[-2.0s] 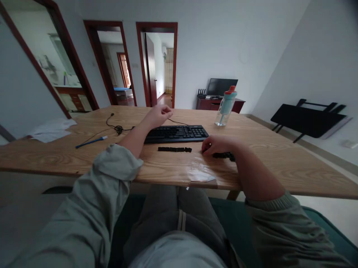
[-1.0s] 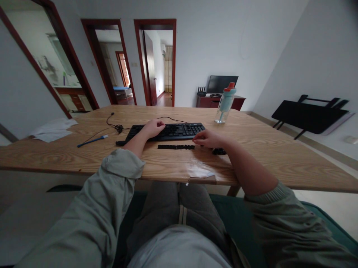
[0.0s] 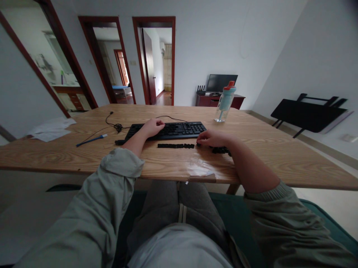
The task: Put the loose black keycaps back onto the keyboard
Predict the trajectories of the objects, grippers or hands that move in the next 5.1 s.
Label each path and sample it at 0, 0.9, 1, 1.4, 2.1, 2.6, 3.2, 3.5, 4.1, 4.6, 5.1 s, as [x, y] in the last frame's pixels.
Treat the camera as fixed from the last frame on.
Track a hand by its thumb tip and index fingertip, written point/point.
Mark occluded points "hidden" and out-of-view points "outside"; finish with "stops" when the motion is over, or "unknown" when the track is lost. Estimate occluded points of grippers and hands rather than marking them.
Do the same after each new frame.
small black keycap: hidden [209, 144] [209, 144] [206, 142] [201, 146] [201, 146] [197, 132] [190, 123] stops
right hand: [197, 144]/[198, 146] [200, 141]/[199, 142] [204, 138]/[203, 139] [206, 143]/[205, 142] [202, 145]/[199, 145] [205, 147]/[198, 147] [198, 135]/[196, 133] [192, 124]/[192, 125] [187, 127]/[188, 124] stops

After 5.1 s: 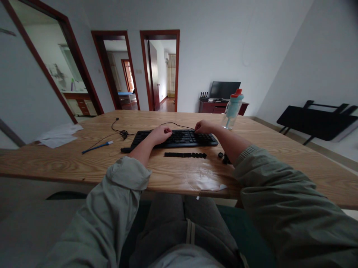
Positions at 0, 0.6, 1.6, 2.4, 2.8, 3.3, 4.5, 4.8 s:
small black keycap: [195, 132] [197, 133] [182, 132] [182, 134] [182, 133] [182, 133] [183, 135] [180, 133]
left hand: [172, 134]/[172, 135] [171, 134]/[171, 135] [182, 136]/[184, 134] [181, 135]/[183, 132] [181, 135]/[183, 133] [181, 133]/[183, 133] [180, 137]/[182, 137] [176, 133]/[183, 131]
right hand: [196, 134]/[195, 132] [199, 135]/[198, 134] [180, 134]/[183, 133] [195, 126]/[193, 128] [200, 127]/[198, 129] [200, 129]/[198, 130] [208, 126]/[206, 128] [220, 122]/[219, 124]

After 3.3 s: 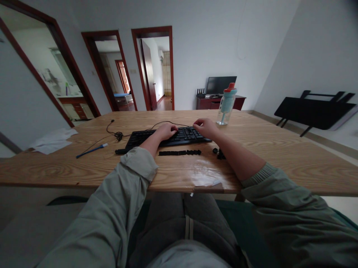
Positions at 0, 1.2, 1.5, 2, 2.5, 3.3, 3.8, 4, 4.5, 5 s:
small black keycap: [215, 150] [215, 150] [215, 150] [215, 151] [210, 149] [205, 151] [202, 146] [200, 146] [196, 131] [191, 130]
left hand: [176, 132]/[179, 131] [175, 135]/[178, 136] [171, 132]/[178, 130] [171, 136]/[178, 133] [159, 131]/[165, 128] [159, 133]/[163, 131] stops
right hand: [195, 126]/[193, 127] [202, 123]/[200, 125] [213, 118]/[212, 120] [215, 149]/[216, 148] [211, 152]/[211, 152] [208, 153]/[204, 150] [204, 150]/[201, 149] [202, 150]/[199, 149] [196, 133]/[194, 133] [192, 131]/[190, 132]

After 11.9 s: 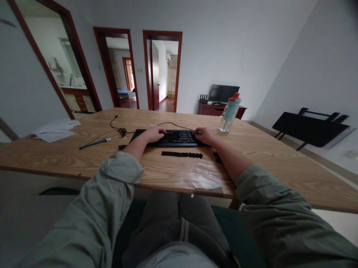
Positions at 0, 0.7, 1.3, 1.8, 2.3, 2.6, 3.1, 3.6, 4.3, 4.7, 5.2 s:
small black keycap: hidden hidden hidden hidden hidden hidden hidden [215, 153] [214, 152] [210, 150] [208, 149]
right hand: [196, 136]/[193, 134] [195, 136]/[193, 134] [195, 135]/[192, 135] [195, 135]/[192, 135] [195, 138]/[192, 136] [195, 137]/[192, 134] [197, 136]/[192, 135] [196, 137]/[192, 136] [217, 154]/[215, 153] [212, 153]/[209, 151] [211, 152]/[206, 152]

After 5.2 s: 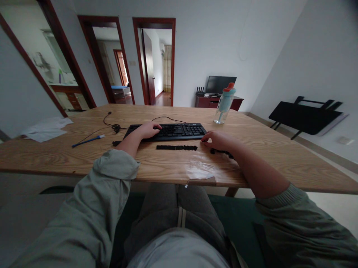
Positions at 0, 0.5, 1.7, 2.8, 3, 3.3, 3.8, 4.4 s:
small black keycap: [203, 141] [203, 145] [200, 149] stops
small black keycap: hidden hidden hidden [204, 142] [204, 142] [202, 139] [199, 135] [200, 124]
left hand: [159, 131]/[162, 130] [159, 131]/[162, 130] [159, 131]/[162, 130] [159, 131]/[161, 130] [159, 131]/[161, 130] [159, 130]/[162, 129] [165, 129]/[168, 127] [163, 125]/[165, 124]
right hand: [205, 144]/[201, 144] [203, 144]/[199, 143] [201, 149]/[201, 149] [205, 139]/[202, 141] [203, 140]/[202, 142] [204, 138]/[199, 138] [200, 138]/[198, 135] [200, 124]/[200, 124]

